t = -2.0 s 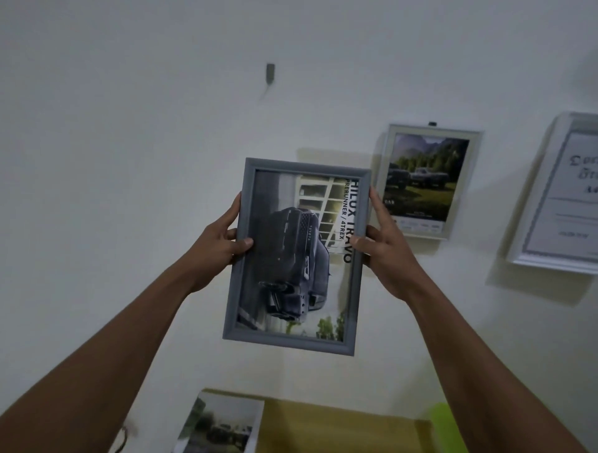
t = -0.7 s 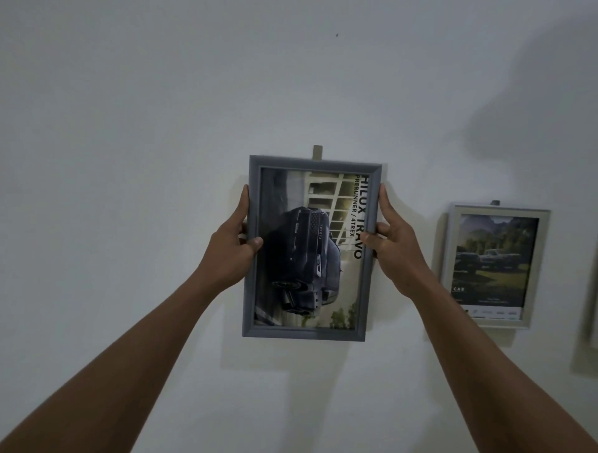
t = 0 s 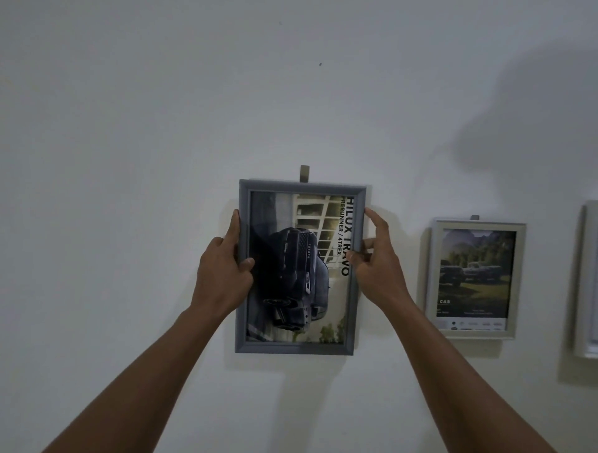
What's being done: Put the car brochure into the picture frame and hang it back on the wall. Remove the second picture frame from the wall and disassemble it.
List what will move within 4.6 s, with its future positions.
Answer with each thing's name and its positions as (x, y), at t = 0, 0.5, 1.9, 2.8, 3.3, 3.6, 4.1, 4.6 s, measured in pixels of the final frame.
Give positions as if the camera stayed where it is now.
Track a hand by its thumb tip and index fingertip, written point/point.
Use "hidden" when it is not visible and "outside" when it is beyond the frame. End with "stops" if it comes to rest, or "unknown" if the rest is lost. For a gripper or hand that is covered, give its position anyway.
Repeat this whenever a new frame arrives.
small white picture frame: (475, 279) (475, 279) (475, 279) (477, 278) (489, 278) (509, 302) outside outside
car picture with mountains and forest: (475, 279) (475, 279) (475, 279) (477, 278) (489, 278) (509, 302) outside outside
left hand: (252, 260)/(232, 209) (252, 263)/(234, 220) (307, 266)/(297, 236) (453, 294)/(443, 273) (459, 292)/(453, 249) (470, 316)/(467, 263) outside outside
right hand: (352, 251)/(365, 207) (352, 249)/(367, 216) (381, 262)/(393, 235) (514, 297)/(515, 279) (524, 297)/(538, 257) (561, 327)/(567, 276) outside outside

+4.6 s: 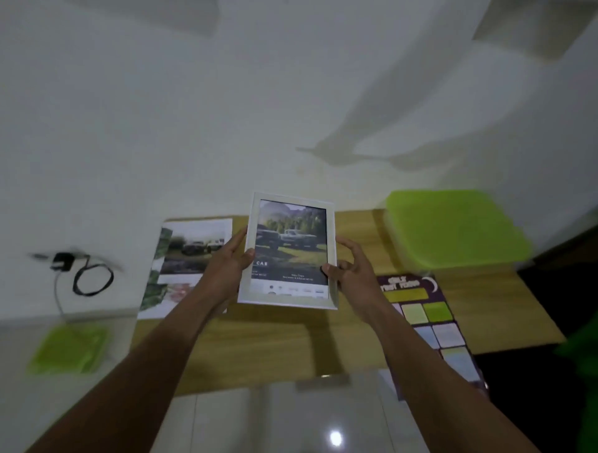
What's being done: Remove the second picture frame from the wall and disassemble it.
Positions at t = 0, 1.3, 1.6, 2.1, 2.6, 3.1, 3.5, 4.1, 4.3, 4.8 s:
small white picture frame: (291, 250) (334, 264) (322, 284) (306, 297) stops
brown frame backing board: hidden (325, 261) (319, 281) (305, 293) (300, 297) stops
left hand: (255, 252)/(249, 221) (332, 292)/(325, 260) (347, 307)/(333, 271) (286, 295)/(272, 281) (287, 306)/(268, 281) (289, 300)/(271, 271) (289, 299)/(270, 264) (288, 295)/(271, 259) (285, 296)/(269, 259) (283, 304)/(279, 276)
right hand: (323, 268)/(332, 240) (330, 246)/(322, 247) (333, 268)/(336, 262) (320, 275)/(330, 267) (315, 287)/(328, 253) (320, 287)/(316, 259) (318, 286)/(314, 256) (316, 285)/(315, 260) (314, 286)/(315, 260) (310, 338)/(309, 324)

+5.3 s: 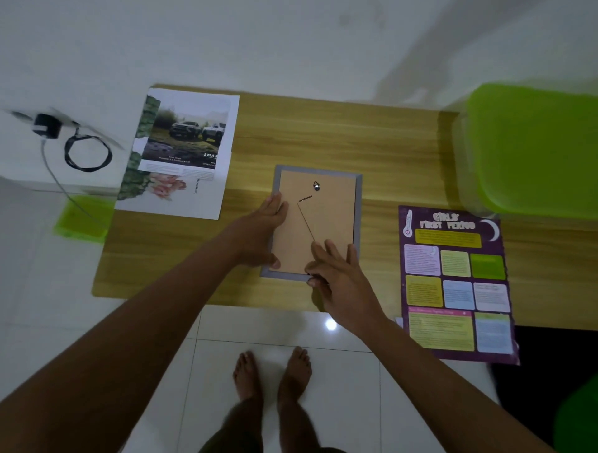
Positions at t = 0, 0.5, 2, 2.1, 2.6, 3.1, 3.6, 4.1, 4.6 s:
brown frame backing board: (313, 223) (313, 223) (313, 223) (310, 221) (343, 194) (388, 163) (401, 149) stops
left hand: (277, 265)/(284, 198) (277, 262)/(285, 197) (287, 228)/(282, 182) (282, 216)/(280, 181) (291, 222)/(283, 181) (300, 229)/(297, 168) (300, 229)/(299, 162) (299, 229)/(292, 161) (296, 230)/(291, 166)
right hand: (315, 280)/(309, 274) (314, 279)/(310, 277) (309, 227)/(329, 212) (307, 224)/(330, 208) (342, 196)/(363, 186) (380, 161)/(402, 153) (389, 160)/(401, 142) (333, 187)/(328, 166) (319, 206)/(325, 167)

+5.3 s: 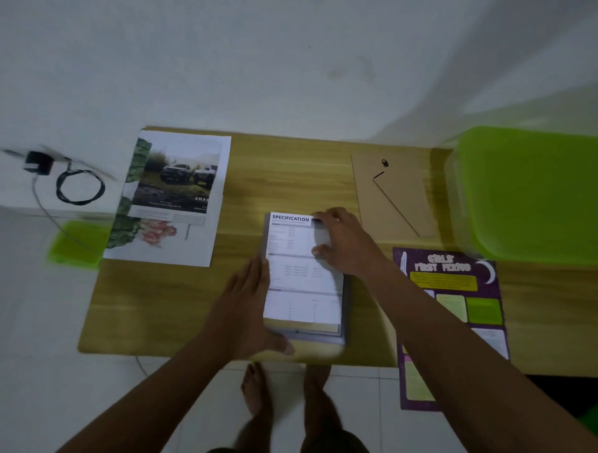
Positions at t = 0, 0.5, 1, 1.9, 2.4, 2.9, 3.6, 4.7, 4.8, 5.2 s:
car picture with mountains and forest: (305, 269) (305, 274) (306, 273) (304, 270) (302, 242) (322, 242) (439, 333) (442, 319) stops
left hand: (299, 344)/(265, 255) (289, 344)/(261, 261) (293, 341)/(264, 261) (293, 300)/(270, 260) (272, 251)/(268, 227) (303, 252)/(289, 209) (413, 322)/(421, 275) (405, 309)/(391, 272) (380, 292)/(362, 256) (218, 239)/(205, 222)
right hand: (313, 245)/(315, 213) (308, 261)/(315, 227) (305, 258)/(318, 223) (319, 255)/(340, 220) (342, 232)/(362, 204) (382, 219)/(366, 209) (473, 321)/(488, 284) (448, 303)/(447, 276) (422, 292)/(423, 269) (269, 235)/(275, 210)

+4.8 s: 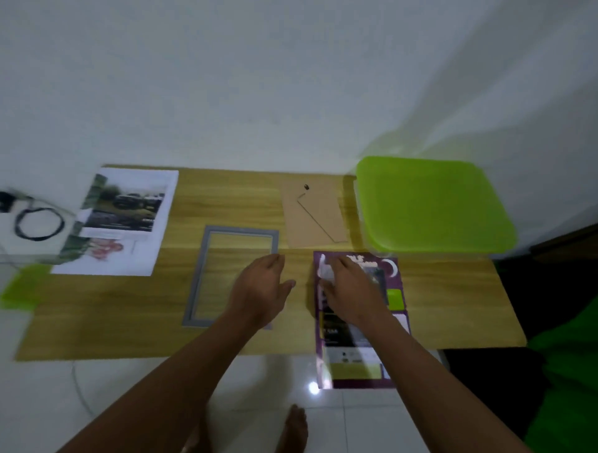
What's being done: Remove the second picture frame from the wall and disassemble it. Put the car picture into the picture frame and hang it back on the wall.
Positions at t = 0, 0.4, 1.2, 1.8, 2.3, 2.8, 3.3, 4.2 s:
car picture with trucks on muddy ground: (126, 205) (126, 205) (125, 204) (121, 193) (102, 179) (183, 220) (230, 263) (234, 273)
left hand: (292, 281)/(279, 255) (156, 243)/(147, 233) (112, 222)/(100, 205) (90, 200)/(95, 196) (78, 191)/(81, 169) (155, 213)/(148, 187) (204, 265)/(211, 232) (216, 286)/(211, 255)
right hand: (327, 279)/(330, 263) (200, 240)/(208, 222) (136, 215)/(157, 211) (140, 205)/(156, 197) (129, 171)/(133, 182) (223, 211)/(212, 206) (256, 256)/(258, 236) (241, 292)/(256, 263)

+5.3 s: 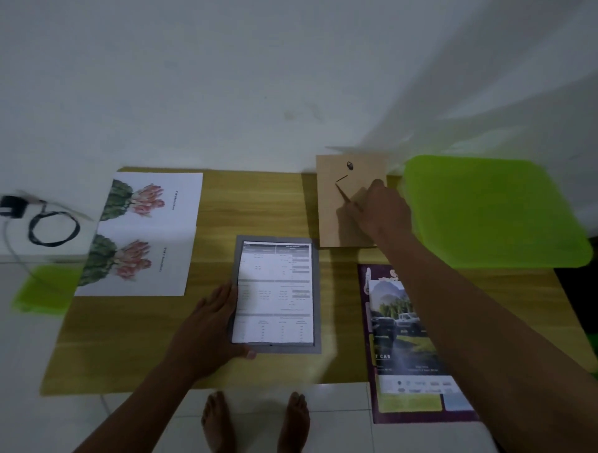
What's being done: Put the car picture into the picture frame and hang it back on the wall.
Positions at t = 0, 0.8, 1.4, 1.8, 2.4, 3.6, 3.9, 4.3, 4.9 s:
small white picture frame: (275, 292) (275, 292) (275, 292) (275, 292) (275, 292) (277, 290) (278, 289) (279, 283) (290, 254)
brown frame backing board: (352, 201) (275, 286) (275, 290) (277, 290) (277, 290) (276, 291) (278, 290) (278, 284) (293, 259)
left hand: (260, 351)/(231, 276) (249, 355)/(232, 281) (250, 353)/(232, 280) (251, 353)/(232, 280) (250, 351)/(232, 279) (253, 312)/(232, 279) (259, 311)/(240, 292) (259, 305)/(230, 274) (268, 287)/(271, 219)
right hand: (351, 201)/(374, 194) (271, 289)/(295, 275) (277, 313)/(289, 288) (271, 338)/(287, 287) (271, 334)/(286, 287) (297, 306)/(306, 287) (306, 303)/(314, 293) (311, 298)/(316, 263) (298, 217)/(295, 225)

